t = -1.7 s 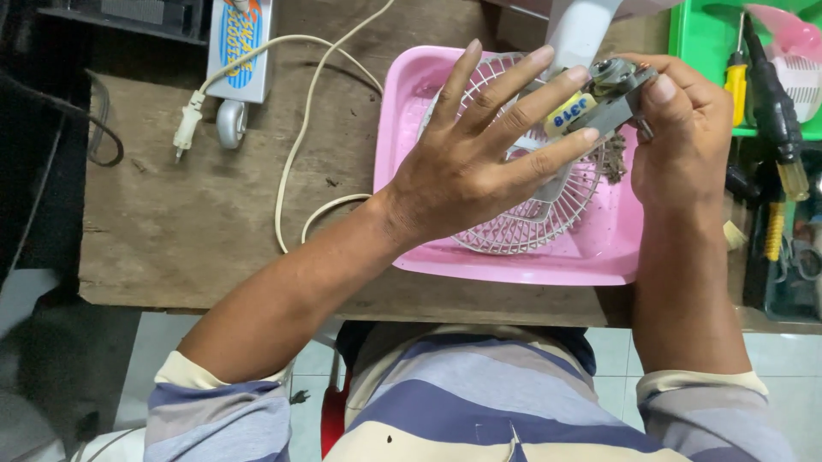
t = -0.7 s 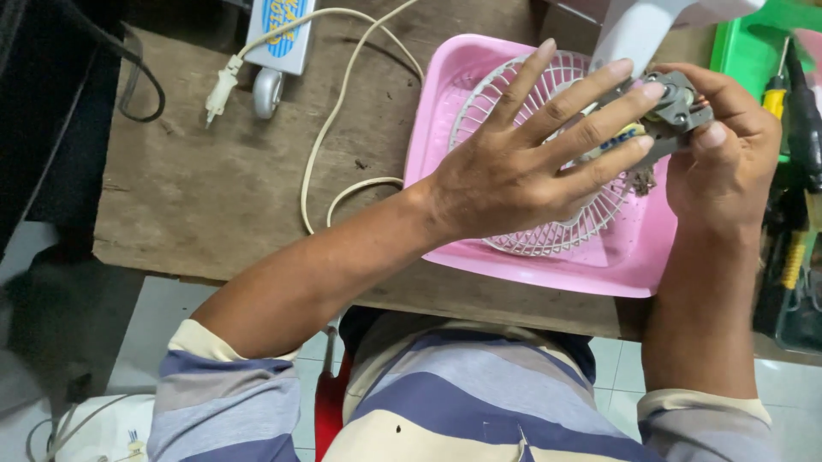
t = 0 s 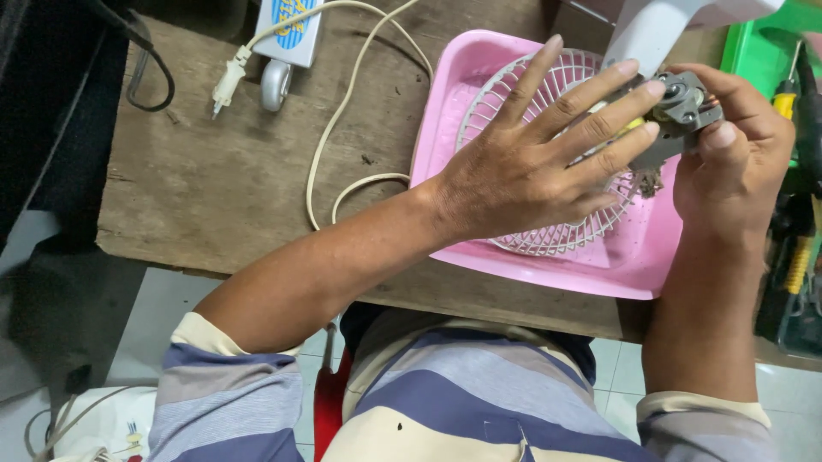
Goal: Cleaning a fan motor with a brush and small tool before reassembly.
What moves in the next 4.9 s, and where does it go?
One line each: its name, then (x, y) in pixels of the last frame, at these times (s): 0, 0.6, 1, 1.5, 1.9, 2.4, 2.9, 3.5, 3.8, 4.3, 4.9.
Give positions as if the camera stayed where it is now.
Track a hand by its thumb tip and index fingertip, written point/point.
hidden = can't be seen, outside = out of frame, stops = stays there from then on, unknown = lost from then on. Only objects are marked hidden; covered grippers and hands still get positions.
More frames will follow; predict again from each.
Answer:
gray metal fan motor: (668, 115) (650, 135) (628, 133) (617, 136) (621, 135) (621, 137) (620, 137) (619, 139) (629, 147) (624, 161) (621, 159)
left hand: (636, 182)/(653, 127) (637, 200)/(639, 94) (624, 190)/(617, 89) (630, 191)/(617, 89) (629, 189)/(617, 91) (632, 189)/(616, 95) (633, 191)/(615, 99) (631, 192)/(616, 101) (634, 198)/(625, 114) (605, 222)/(623, 120) (598, 196)/(597, 143)
right hand: (720, 132)/(681, 75) (627, 169)/(673, 87) (605, 197)/(675, 77) (685, 152)/(666, 184) (661, 162)/(667, 172) (669, 155)/(664, 177) (662, 160)/(667, 175) (656, 167)/(666, 168) (611, 216)/(672, 106) (594, 210)/(654, 122) (582, 209)/(655, 122)

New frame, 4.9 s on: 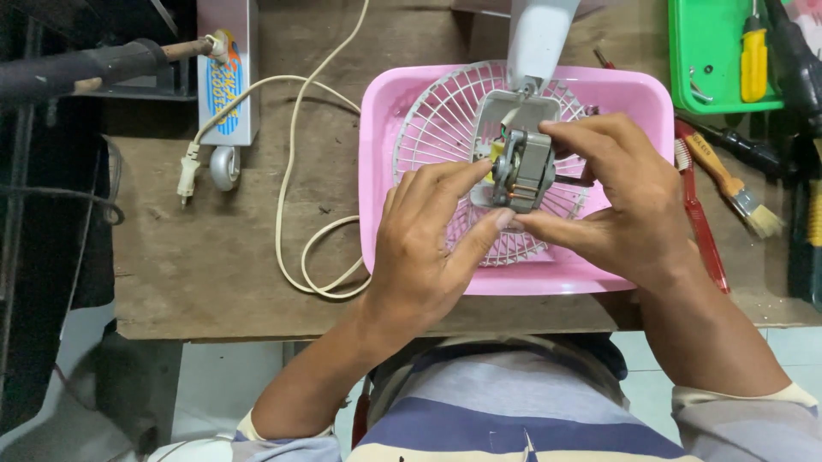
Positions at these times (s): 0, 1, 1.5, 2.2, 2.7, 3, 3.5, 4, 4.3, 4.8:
left hand: (502, 214)/(488, 163) (520, 198)/(478, 166) (527, 206)/(486, 170) stops
right hand: (513, 220)/(551, 124) (557, 205)/(569, 119) (586, 182)/(582, 178) (573, 184)/(573, 173) (573, 179)/(574, 184) (576, 177)/(574, 184) (577, 175)/(575, 185) (573, 182)/(575, 180) (577, 174)/(578, 188) (589, 175)/(577, 171)

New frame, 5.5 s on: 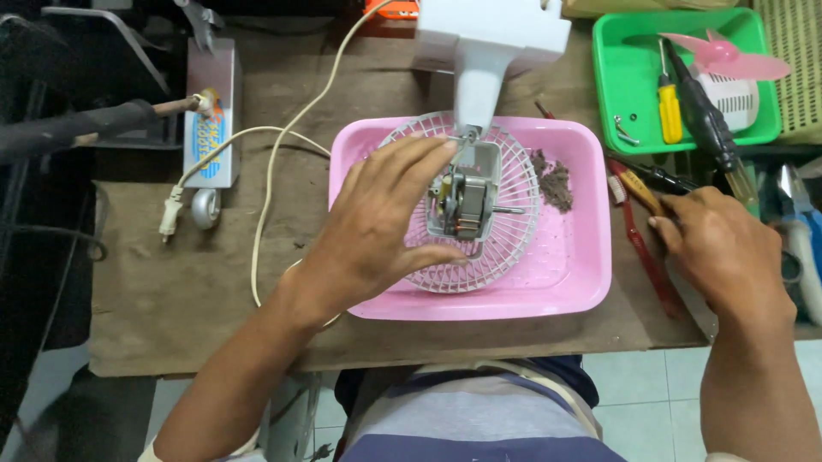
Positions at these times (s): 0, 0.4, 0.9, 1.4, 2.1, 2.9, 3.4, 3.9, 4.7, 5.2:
gray metal fan motor: (462, 205) (462, 205) (462, 205) (462, 205) (462, 205) (462, 205) (462, 205) (469, 204) (461, 206) (442, 205)
wooden paintbrush with red-tipped handle: (649, 199) (752, 188) (703, 203) (763, 192) (746, 199) (760, 206) (799, 201) (653, 287) (584, 224) (430, 184)
left hand: (464, 263)/(450, 149) (489, 259)/(478, 195) (599, 265)/(585, 299) (583, 270)/(583, 282) (602, 241)/(609, 231) (588, 256)/(600, 232) (603, 282)/(570, 298) (463, 266)/(472, 154) (469, 251)/(462, 167) (468, 252)/(459, 174)
right hand: (662, 220)/(666, 207) (725, 208)/(732, 187) (665, 246)/(662, 210) (767, 204)/(775, 167) (725, 223)/(723, 188) (724, 212)/(745, 197) (810, 224)/(804, 229) (595, 268)/(625, 250) (555, 244)/(566, 204) (445, 204)/(441, 190)

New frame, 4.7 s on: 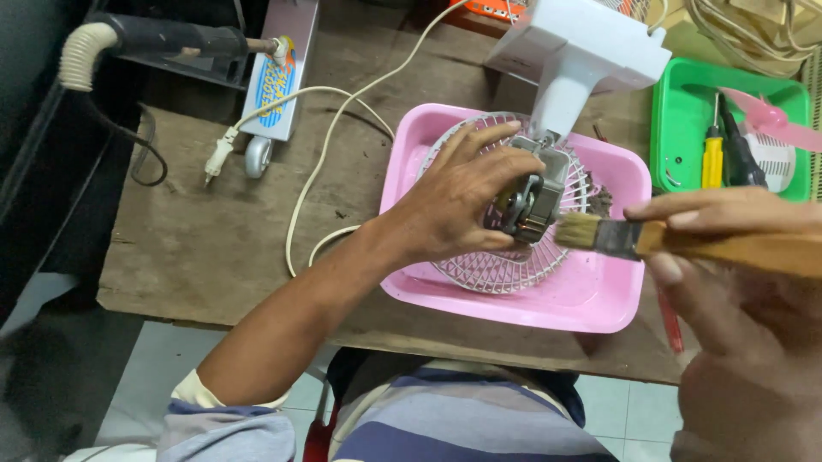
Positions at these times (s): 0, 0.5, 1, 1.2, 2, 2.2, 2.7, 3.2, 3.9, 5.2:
gray metal fan motor: (528, 208) (513, 203) (524, 207) (511, 205) (527, 205) stops
wooden paintbrush with red-tipped handle: (706, 244) (555, 176) (581, 130) (536, 201) (598, 130) (588, 129) (628, 127) (782, 184) (696, 270) (688, 201)
left hand: (520, 254)/(541, 170) (525, 255)/(537, 176) (525, 257)/(540, 166) (528, 252)/(538, 169) (527, 255)/(539, 171) (526, 256)/(540, 167) (523, 254)/(542, 167) (527, 249)/(561, 162) (532, 251)/(560, 170) (525, 246)/(553, 175)
right hand: (652, 260)/(676, 222) (545, 200)/(549, 185) (562, 143)/(572, 144) (527, 216)/(546, 200) (560, 167)/(575, 145) (565, 160)/(578, 135) (602, 161)/(616, 136) (701, 185)/(722, 162) (647, 275)/(660, 255) (653, 197)/(669, 185)

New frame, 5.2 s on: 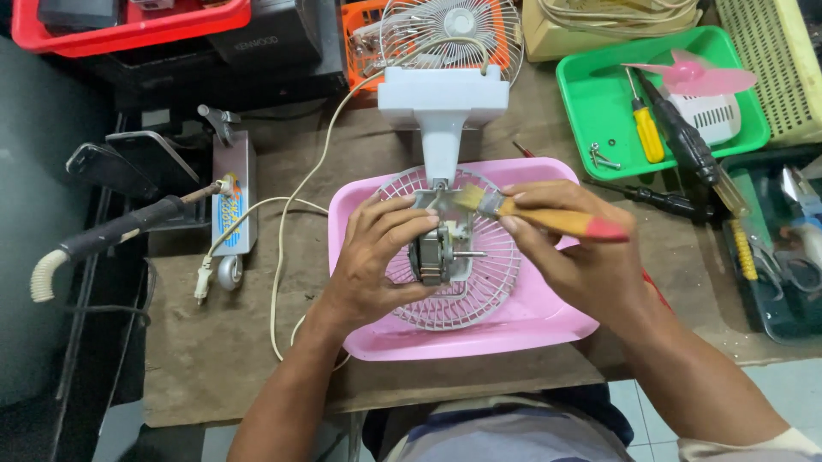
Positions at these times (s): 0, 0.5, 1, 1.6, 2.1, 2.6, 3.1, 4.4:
gray metal fan motor: (434, 254) (423, 252) (410, 244) (406, 237) (405, 232) (407, 234) (406, 238) (406, 241)
wooden paintbrush with red-tipped handle: (539, 216) (528, 198) (537, 187) (532, 231) (522, 264) (565, 270) (443, 159) (512, 149)
left hand: (445, 286)/(435, 223) (429, 290)/(419, 218) (413, 287)/(402, 208) (418, 283)/(398, 202) (416, 275)/(392, 198) (421, 274)/(396, 197) (425, 280)/(399, 201) (419, 283)/(400, 203)
right hand: (510, 221)/(518, 207) (506, 207)/(507, 199) (505, 194)/(511, 183) (494, 233)/(503, 214) (487, 268)/(495, 249) (477, 278)/(493, 249) (403, 204)/(436, 189) (478, 159)/(484, 159)

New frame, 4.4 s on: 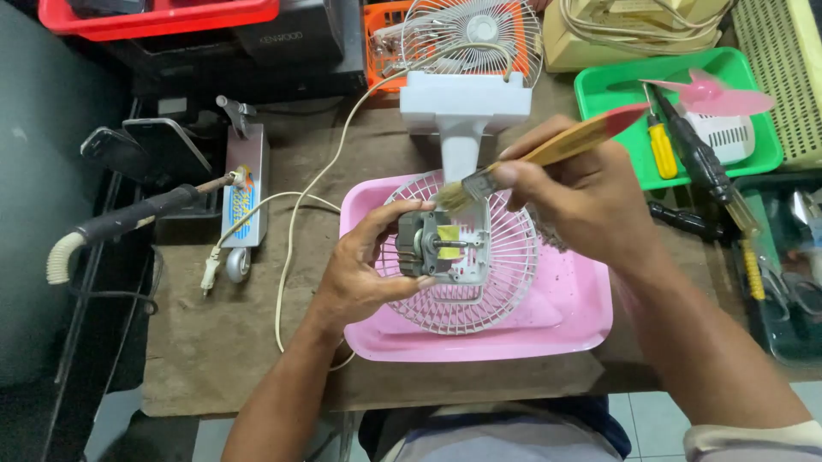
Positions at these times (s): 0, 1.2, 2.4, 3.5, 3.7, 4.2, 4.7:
gray metal fan motor: (424, 244) (448, 230) (414, 220) (405, 217) stops
wooden paintbrush with red-tipped handle: (539, 157) (499, 171) (476, 194) (508, 313) (477, 286) (440, 332) (489, 313)
left hand: (436, 286)/(420, 205) (472, 266)/(450, 181) (412, 205)/(408, 207) (380, 190)/(410, 197) (384, 186)/(410, 200) (384, 191)/(418, 200) (386, 193)/(421, 206)
right hand: (504, 165)/(509, 165) (474, 198)/(487, 221) (457, 207)/(451, 189) (476, 309)/(468, 281) (455, 299)/(452, 261) (419, 328)/(419, 304) (461, 314)/(462, 285)

